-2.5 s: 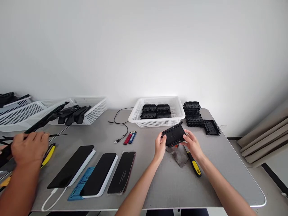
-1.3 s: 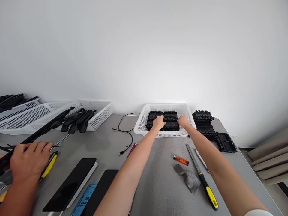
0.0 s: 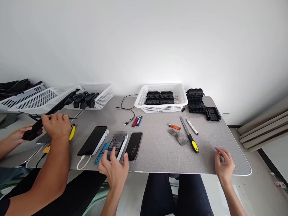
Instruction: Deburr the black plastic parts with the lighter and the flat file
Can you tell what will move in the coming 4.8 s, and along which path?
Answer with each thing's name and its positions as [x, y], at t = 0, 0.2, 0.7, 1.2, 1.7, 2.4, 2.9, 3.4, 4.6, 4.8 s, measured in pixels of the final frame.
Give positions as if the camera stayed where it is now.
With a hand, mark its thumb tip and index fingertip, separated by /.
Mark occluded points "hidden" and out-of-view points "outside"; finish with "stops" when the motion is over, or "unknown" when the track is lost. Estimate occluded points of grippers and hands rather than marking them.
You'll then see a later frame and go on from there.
black plastic part: [213, 113] [213, 113] [213, 113] [213, 113] [213, 113] [212, 112] [173, 118] [162, 113] [172, 96] [171, 96]
orange lighter: [175, 127] [175, 127] [175, 127] [175, 127] [175, 127] [175, 127] [175, 127] [171, 125] [188, 95] [189, 95]
left hand: [127, 154]/[115, 148] [134, 159]/[126, 154] [154, 167]/[155, 164] [160, 165]/[166, 167] [162, 136]/[166, 139] [165, 125]/[167, 124] [171, 130]/[171, 124] [157, 118]/[158, 119] [165, 95]/[163, 100] [165, 95]/[162, 99]
right hand: [218, 152]/[215, 149] [217, 152]/[213, 150] [216, 153]/[213, 150] [216, 153]/[212, 151] [215, 126]/[220, 120] [209, 114]/[220, 112] [168, 128]/[175, 119] [171, 126]/[172, 124] [182, 96]/[184, 99] [183, 95]/[184, 98]

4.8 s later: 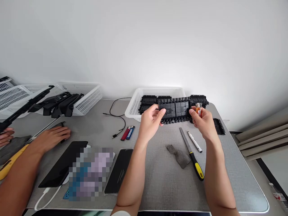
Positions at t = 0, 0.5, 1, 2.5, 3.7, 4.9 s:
black plastic part: [174, 110] [174, 110] [173, 112] [174, 110] [180, 109] [176, 110]
orange lighter: [198, 110] [197, 111] [196, 110] [195, 110] [171, 121] [189, 114]
left hand: [166, 110]/[163, 113] [163, 112]/[160, 117] [163, 116]/[157, 122] [163, 113]/[162, 113] [168, 115]/[168, 114] [166, 114]/[165, 111]
right hand: [190, 110]/[190, 111] [188, 110]/[188, 110] [188, 109]/[188, 111] [188, 109]/[192, 116] [170, 115]/[172, 127] [190, 109]/[190, 118]

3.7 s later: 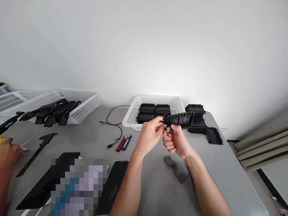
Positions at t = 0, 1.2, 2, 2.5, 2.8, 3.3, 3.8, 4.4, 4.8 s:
black plastic part: [178, 120] [175, 122] [177, 121] [173, 117] [171, 117] [175, 124] [175, 123] [178, 121] [179, 121]
orange lighter: [170, 133] [187, 125] [177, 131] [183, 131] [191, 121] [193, 121] [191, 129] [180, 133] [180, 130]
left hand: [166, 126]/[167, 125] [165, 125]/[164, 122] [166, 126]/[166, 124] [165, 123]/[163, 122] [170, 129]/[162, 117] [169, 127]/[168, 119] [169, 128]/[169, 126] [170, 129]/[174, 122] [171, 130]/[175, 123]
right hand: [169, 126]/[170, 138] [188, 120]/[188, 129] [176, 126]/[177, 135] [180, 121]/[179, 132] [180, 119]/[186, 121] [183, 122]/[188, 124] [189, 123]/[186, 133] [176, 127]/[178, 135] [179, 127]/[180, 133]

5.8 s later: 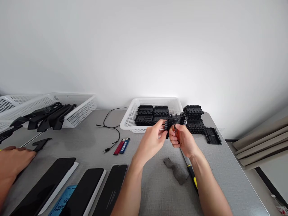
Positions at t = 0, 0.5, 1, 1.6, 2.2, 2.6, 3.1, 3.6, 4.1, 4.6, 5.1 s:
black plastic part: [176, 121] [166, 119] [176, 122] [175, 120] [181, 122] [178, 121] [174, 121] [177, 121] [180, 122] [171, 111] [177, 123]
orange lighter: [177, 133] [185, 121] [199, 121] [182, 135] [171, 135] [177, 132] [188, 125] [182, 128] [175, 136] [191, 123] [198, 122]
left hand: [168, 131]/[171, 125] [169, 130]/[159, 117] [168, 128]/[167, 126] [165, 127]/[165, 122] [165, 131]/[172, 125] [166, 129]/[167, 123] [164, 127]/[162, 120] [165, 128]/[165, 121] [164, 129]/[170, 123] [164, 122]/[157, 115] [168, 126]/[168, 117]
right hand: [175, 125]/[175, 135] [176, 121]/[181, 126] [185, 120]/[194, 125] [180, 126]/[179, 139] [172, 131]/[173, 141] [178, 127]/[179, 136] [190, 121]/[190, 130] [184, 123]/[184, 132] [173, 129]/[175, 139] [181, 120]/[188, 122] [186, 121]/[193, 123]

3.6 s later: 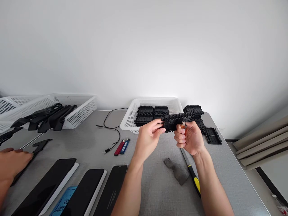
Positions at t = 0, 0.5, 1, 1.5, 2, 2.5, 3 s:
black plastic part: [177, 121] [181, 122] [172, 112] [178, 123] [174, 124] [178, 121] [179, 123]
orange lighter: [183, 128] [176, 136] [192, 123] [199, 122] [200, 121] [180, 133] [179, 132]
left hand: [166, 128]/[165, 122] [165, 129]/[171, 123] [165, 122]/[158, 115] [169, 126]/[168, 117] [167, 128]/[167, 122] [170, 131]/[172, 127] [171, 133]/[172, 132]
right hand: [185, 123]/[185, 132] [174, 129]/[176, 139] [181, 120]/[188, 122] [186, 121]/[193, 123] [190, 121]/[192, 125] [177, 126]/[178, 135] [178, 127]/[179, 135]

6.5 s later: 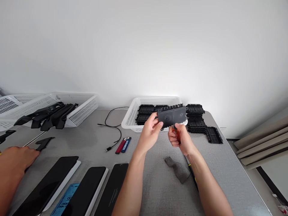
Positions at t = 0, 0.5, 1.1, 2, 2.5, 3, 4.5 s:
black plastic part: [172, 116] [176, 117] [175, 117] [170, 117] [159, 112] [161, 120] [170, 124]
orange lighter: [177, 134] [174, 132] [175, 131] [183, 125] [176, 135] [170, 145] [172, 150]
flat file with yellow and black handle: [189, 165] [189, 165] [189, 165] [189, 165] [189, 165] [189, 165] [198, 121]
left hand: [165, 121]/[166, 114] [168, 125]/[168, 115] [167, 124]/[166, 114] [162, 121]/[161, 113] [152, 121]/[146, 115] [151, 125]/[143, 129] [151, 117]/[152, 114]
right hand: [173, 124]/[176, 136] [173, 126]/[175, 136] [177, 123]/[178, 136] [184, 119]/[184, 131] [174, 137]/[177, 142] [170, 150]/[172, 148] [186, 119]/[190, 126]

